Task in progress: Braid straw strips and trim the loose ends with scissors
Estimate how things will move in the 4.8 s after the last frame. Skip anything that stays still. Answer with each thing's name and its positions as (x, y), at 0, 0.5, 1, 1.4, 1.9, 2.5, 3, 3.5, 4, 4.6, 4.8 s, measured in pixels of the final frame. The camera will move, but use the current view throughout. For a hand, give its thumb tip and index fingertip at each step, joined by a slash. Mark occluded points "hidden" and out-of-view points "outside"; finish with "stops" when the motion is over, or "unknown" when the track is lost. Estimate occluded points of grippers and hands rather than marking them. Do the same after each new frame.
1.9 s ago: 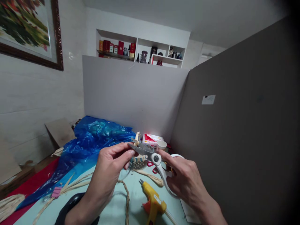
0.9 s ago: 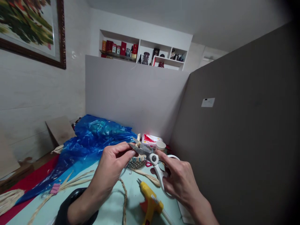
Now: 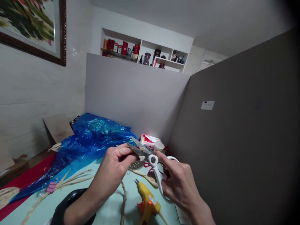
white-handled scissors: (153, 160) (159, 155) (196, 146) (219, 146) (174, 148) (167, 152) (157, 159) (157, 159) (157, 158) (156, 158) (161, 153)
braided straw rope: (124, 187) (125, 186) (150, 164) (161, 176) (156, 173) (124, 166) (122, 178) (120, 182) (119, 185) (119, 188) (121, 185)
left hand: (138, 153)/(148, 153) (142, 155)/(149, 151) (152, 166)/(155, 160) (158, 174)/(162, 181) (159, 171)/(161, 162) (136, 144)/(135, 142) (139, 146)/(136, 140) (140, 147)/(138, 140) (140, 148)/(138, 142) stops
right hand: (156, 172)/(152, 155) (158, 167)/(155, 156) (174, 150)/(178, 145) (184, 150)/(194, 146) (160, 153)/(163, 152) (166, 167)/(163, 152) (171, 172)/(160, 152) (175, 172)/(161, 152) (175, 173)/(160, 154) (173, 173)/(160, 157) (161, 167)/(159, 159)

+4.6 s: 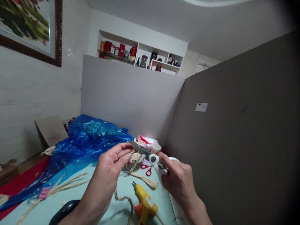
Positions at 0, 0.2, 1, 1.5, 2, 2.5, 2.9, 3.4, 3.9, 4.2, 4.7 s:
white-handled scissors: (153, 159) (158, 154) (192, 144) (198, 144) (206, 144) (222, 148) (223, 148) (197, 154) (189, 150) (181, 147) (172, 144)
braided straw rope: (116, 190) (118, 187) (152, 168) (156, 176) (159, 177) (156, 172) (157, 175) (154, 169) (155, 172) (151, 171) (152, 172)
left hand: (139, 152)/(137, 145) (138, 151)/(137, 144) (153, 167)/(153, 176) (160, 176)/(159, 190) (163, 179)/(161, 183) (155, 174)/(148, 165) (158, 175)/(153, 173) (155, 170)/(148, 170) (155, 174)/(153, 174) (152, 176)/(153, 177) (152, 172)/(148, 173)
right hand: (169, 173)/(156, 158) (158, 168)/(155, 160) (169, 151)/(177, 148) (174, 151)/(183, 147) (180, 150)/(189, 146) (187, 155)/(199, 144) (187, 155)/(199, 144) (163, 169)/(175, 138) (161, 167)/(177, 133) (155, 171)/(171, 135) (153, 175)/(164, 137)

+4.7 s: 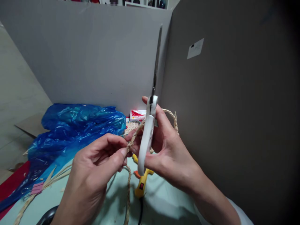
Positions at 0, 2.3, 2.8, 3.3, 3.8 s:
white-handled scissors: (152, 104) (178, 107) (173, 107) (171, 106) (173, 104)
left hand: (132, 145)/(129, 147) (135, 148)/(134, 145) (135, 147)/(129, 154) (132, 144)/(130, 150) (133, 144)/(130, 148)
right hand: (126, 152)/(141, 99) (136, 148)/(142, 106) (135, 148)/(142, 105) (133, 146)/(142, 105) (134, 144)/(143, 106)

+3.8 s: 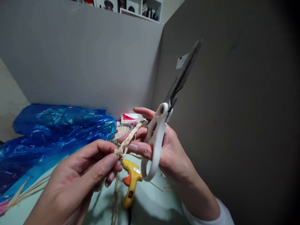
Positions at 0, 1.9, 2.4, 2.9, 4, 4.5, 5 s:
white-handled scissors: (163, 112) (142, 128) (138, 130) (142, 130) (148, 120) (162, 113) (162, 116)
left hand: (122, 152)/(119, 156) (115, 161)/(111, 159) unknown
right hand: (123, 153)/(134, 112) (113, 175)/(123, 123) (114, 171)/(120, 126) (118, 163)/(129, 127) (115, 154)/(134, 131) (129, 141)/(142, 121) (126, 141)/(137, 120)

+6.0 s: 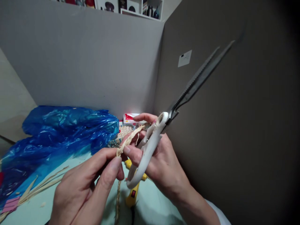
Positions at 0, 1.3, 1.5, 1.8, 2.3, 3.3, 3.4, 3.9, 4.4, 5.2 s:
white-handled scissors: (164, 120) (160, 136) (170, 141) (170, 148) (160, 146) (159, 119) (159, 118) (168, 118) (168, 118) (151, 127)
braided straw rope: (120, 151) (123, 152) (120, 155) (117, 157) (116, 157) (115, 158) (118, 157) (119, 160) (119, 160) (118, 148)
left hand: (119, 158)/(121, 168) (118, 164)/(128, 175) (115, 160)/(131, 164) (115, 152)/(124, 160) (114, 149)/(122, 161) (115, 153)/(115, 162) (117, 154)/(117, 162) (123, 155)/(118, 160) (123, 153)/(119, 149) (122, 146)/(120, 142)
right hand: (119, 149)/(136, 121) (117, 157)/(134, 130) (122, 153)/(139, 130) (119, 155)/(138, 133) (121, 153)/(134, 136) (115, 157)/(130, 128) (117, 150)/(133, 127) (123, 150)/(138, 126) (121, 150)/(137, 125) (114, 161)/(129, 125)

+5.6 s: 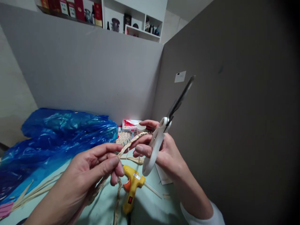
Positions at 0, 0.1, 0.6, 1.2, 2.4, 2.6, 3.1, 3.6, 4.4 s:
white-handled scissors: (164, 124) (164, 123) (149, 135) (157, 122) (126, 144) (125, 145) (125, 145) (144, 132) (175, 120)
braided straw rope: (120, 154) (118, 152) (121, 154) (108, 155) (82, 153) (83, 154) (79, 156) (92, 149) (115, 156)
left hand: (125, 154)/(124, 150) (124, 152)/(123, 152) (125, 154)/(121, 153) (117, 151)/(116, 151) (98, 134)/(96, 140) (99, 135)/(98, 141) (96, 134)/(96, 135) (103, 136)/(100, 136) (127, 163)/(128, 162)
right hand: (134, 147)/(142, 126) (134, 145)/(141, 125) (120, 158)/(132, 135) (143, 131)/(146, 128) (141, 155)/(131, 136) (140, 155)/(130, 141) (134, 156)/(129, 144) (130, 140)/(134, 135) (157, 125)/(161, 124)

